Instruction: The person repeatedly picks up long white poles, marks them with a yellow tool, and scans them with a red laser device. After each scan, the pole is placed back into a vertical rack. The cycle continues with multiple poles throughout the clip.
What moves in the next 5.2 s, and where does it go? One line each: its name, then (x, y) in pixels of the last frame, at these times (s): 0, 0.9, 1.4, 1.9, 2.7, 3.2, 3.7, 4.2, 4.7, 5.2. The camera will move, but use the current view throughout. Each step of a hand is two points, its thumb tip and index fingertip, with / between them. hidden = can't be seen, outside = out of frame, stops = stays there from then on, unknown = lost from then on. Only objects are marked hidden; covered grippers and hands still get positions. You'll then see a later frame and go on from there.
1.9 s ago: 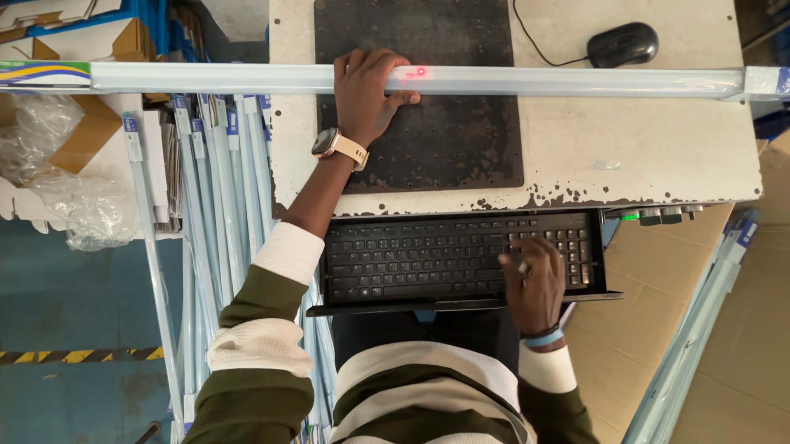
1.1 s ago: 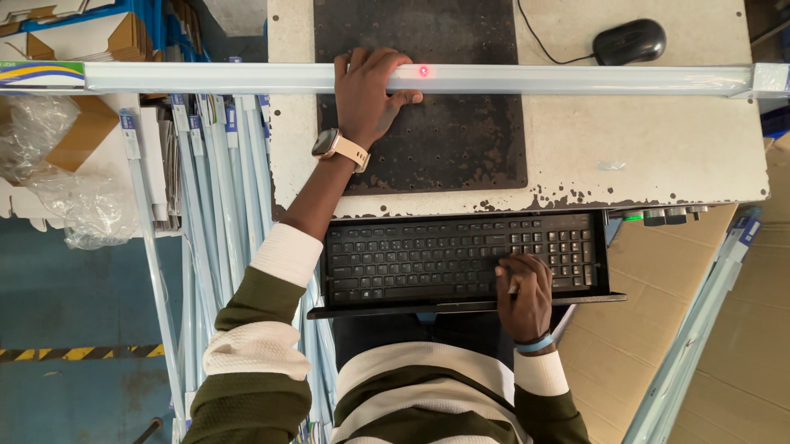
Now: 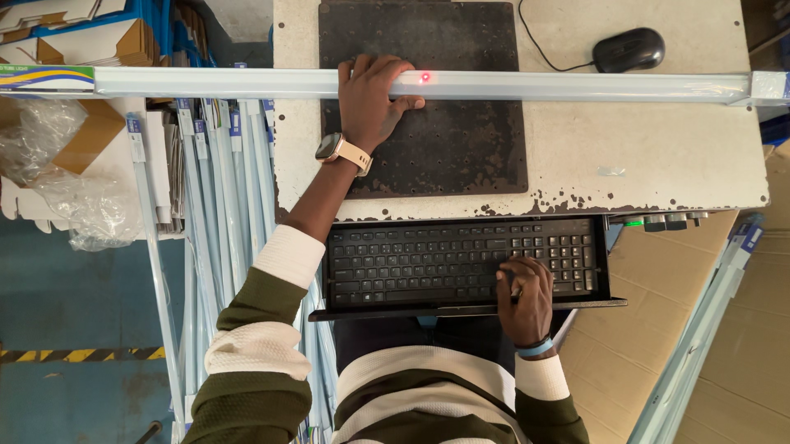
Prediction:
long white tube light: (405, 84) (406, 84) (406, 83) (405, 82) (405, 83) (410, 92) (120, 319) (263, 277) hidden hidden
left hand: (425, 103)/(409, 72) (425, 103)/(409, 72) (426, 104)/(409, 73) (426, 103)/(410, 72) (426, 104)/(411, 71) (458, 106)/(451, 65) (125, 292)/(101, 312) (269, 266)/(241, 259) (714, 443)/(702, 415) outside
right hand: (500, 271)/(513, 283) (501, 271)/(515, 284) (502, 272)/(514, 282) (502, 272)/(514, 279) (503, 271)/(515, 281) (513, 253)/(525, 259) (525, 226)/(548, 238) (566, 214)/(585, 222) unknown

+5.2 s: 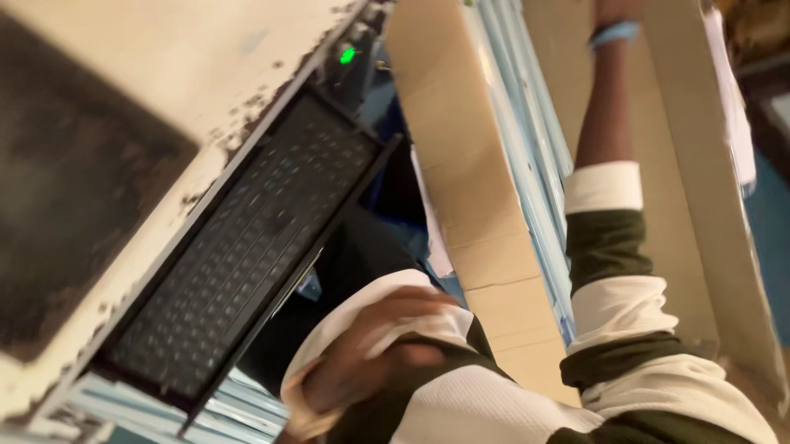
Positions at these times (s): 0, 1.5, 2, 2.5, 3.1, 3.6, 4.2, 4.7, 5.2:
long white tube light: hidden (393, 79) (598, 140) (344, 58) (165, 189) (140, 163) (142, 159) (157, 170) (159, 170)
yellow utility knife: hidden hidden hidden hidden (310, 87) (221, 93) (224, 146) (206, 172) (189, 173)
left hand: (397, 368)/(420, 333) (343, 261)/(315, 206) (527, 274)/(507, 165) (280, 190)/(222, 143) (153, 250)/(117, 252) (151, 201)/(63, 176) (156, 159)/(136, 143) (184, 173)/(140, 151) (186, 182)/(142, 151)
right hand: outside/(585, 4) (443, 129)/(432, 148) outside outside (239, 92)/(236, 41) (195, 119)/(178, 89) (188, 156)/(185, 121) (179, 170)/(173, 161) (162, 171)/(161, 164)

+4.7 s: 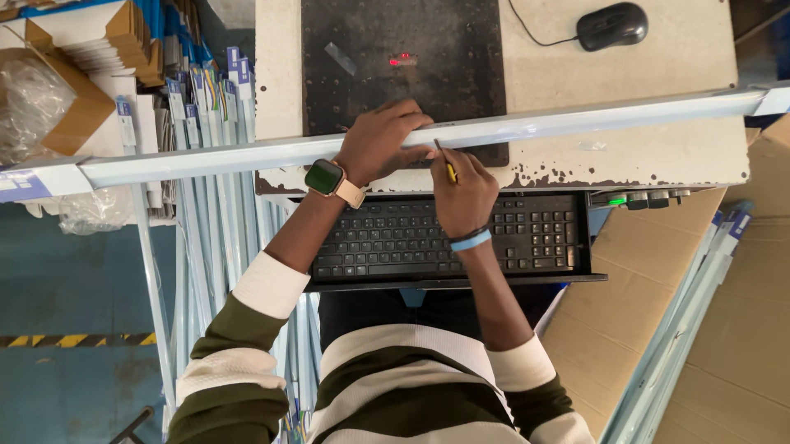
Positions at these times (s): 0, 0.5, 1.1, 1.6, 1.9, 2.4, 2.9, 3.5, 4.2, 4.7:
yellow utility knife: (449, 169) (443, 160) (452, 171) (482, 160) (481, 160) (479, 171) (479, 175) (478, 179) (454, 147) (452, 142)
left hand: (433, 156)/(427, 122) (423, 159)/(429, 124) (430, 164)/(429, 124) (431, 165)/(431, 128) (431, 166)/(430, 129) (436, 170)/(431, 129) (439, 170)/(432, 130) (435, 169)/(432, 130) stops
right hand: (439, 153)/(443, 146) (433, 144)/(438, 141) (442, 151)/(446, 149) (472, 140)/(476, 136) (472, 142)/(475, 139) (471, 150)/(475, 146) (471, 155)/(475, 151) (471, 157)/(475, 155) (452, 147)/(451, 142) (450, 147)/(446, 138)

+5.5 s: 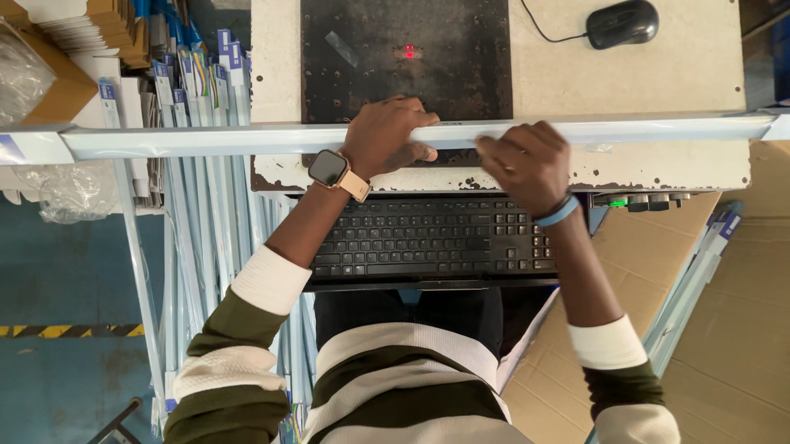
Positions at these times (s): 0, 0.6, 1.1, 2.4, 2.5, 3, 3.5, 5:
yellow utility knife: (490, 150) (449, 148) (470, 150) (526, 120) (526, 120) (484, 152) (475, 163) (487, 131)
left hand: (435, 162)/(436, 122) (436, 160)/(438, 123) (437, 160)/(439, 124) (449, 139)/(448, 131) (449, 135)/(443, 132) (453, 134)/(442, 130) (454, 136)/(442, 131) (434, 146)/(449, 120)
right hand: (475, 143)/(480, 146) (449, 151)/(449, 147) (464, 150)/(466, 146) (507, 102)/(506, 100) (506, 104)/(506, 101) (487, 147)/(488, 134) (468, 148)/(472, 140) (457, 122)/(463, 133)

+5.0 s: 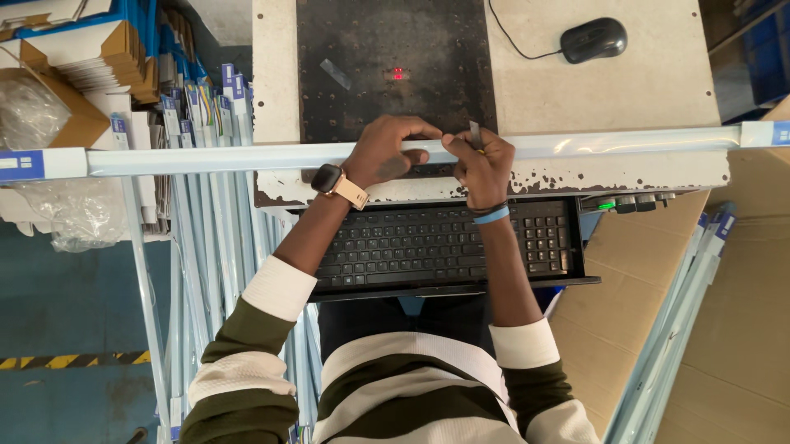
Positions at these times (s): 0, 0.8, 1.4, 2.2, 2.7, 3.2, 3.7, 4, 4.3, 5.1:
long white tube light: (413, 152) (416, 151) (379, 100) (380, 73) (381, 75) stops
yellow utility knife: (476, 143) (535, 162) (507, 124) (473, 76) (466, 78) (467, 80) hidden hidden hidden hidden
left hand: (428, 160)/(440, 135) (423, 148)/(438, 138) (397, 122)/(393, 90) (384, 88)/(386, 59) (407, 89)/(389, 61) (405, 91)/(388, 63) (400, 94)/(389, 66) stops
right hand: (448, 137)/(454, 146) (550, 119)/(547, 133) (543, 146)/(531, 135) (448, 89)/(462, 55) (443, 90)/(457, 59) (442, 89)/(456, 57) (503, 238)/(491, 234) (496, 270)/(485, 255) (494, 271)/(486, 254) (491, 260)/(491, 247)

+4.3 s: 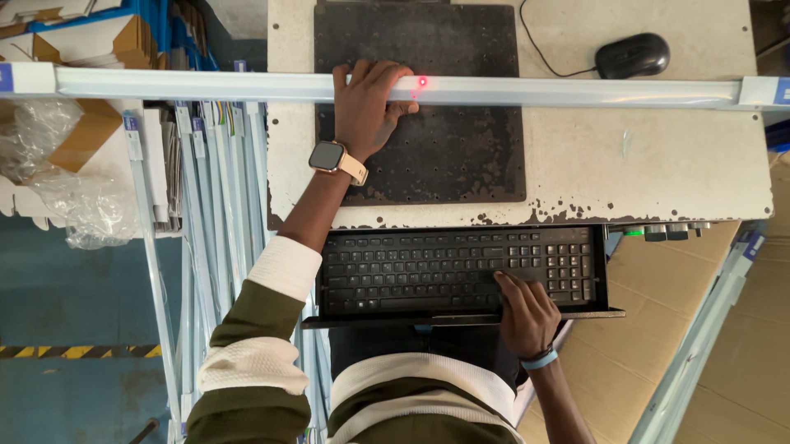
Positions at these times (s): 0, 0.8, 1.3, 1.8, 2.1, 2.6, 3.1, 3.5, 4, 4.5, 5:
long white tube light: (401, 89) (403, 89) (404, 89) (406, 90) (405, 90) (405, 90) (406, 89) (411, 96) (71, 307) (260, 276) hidden
left hand: (420, 106)/(408, 75) (420, 108)/(408, 76) (418, 107)/(407, 77) (419, 107)/(407, 76) (418, 108)/(408, 77) (418, 109)/(409, 76) (419, 107)/(410, 76) (427, 116)/(417, 80) (129, 287)/(37, 302) (274, 277)/(242, 276) (253, 257)/(239, 243)
right hand: (509, 290)/(501, 273) (507, 279)/(507, 265) (505, 281)/(504, 265) (505, 281)/(503, 267) (503, 279)/(503, 267) (503, 279)/(504, 268) (504, 278)/(504, 268) (502, 277)/(503, 265) (522, 255)/(528, 246) (594, 252)/(590, 242) (527, 278)/(523, 268)

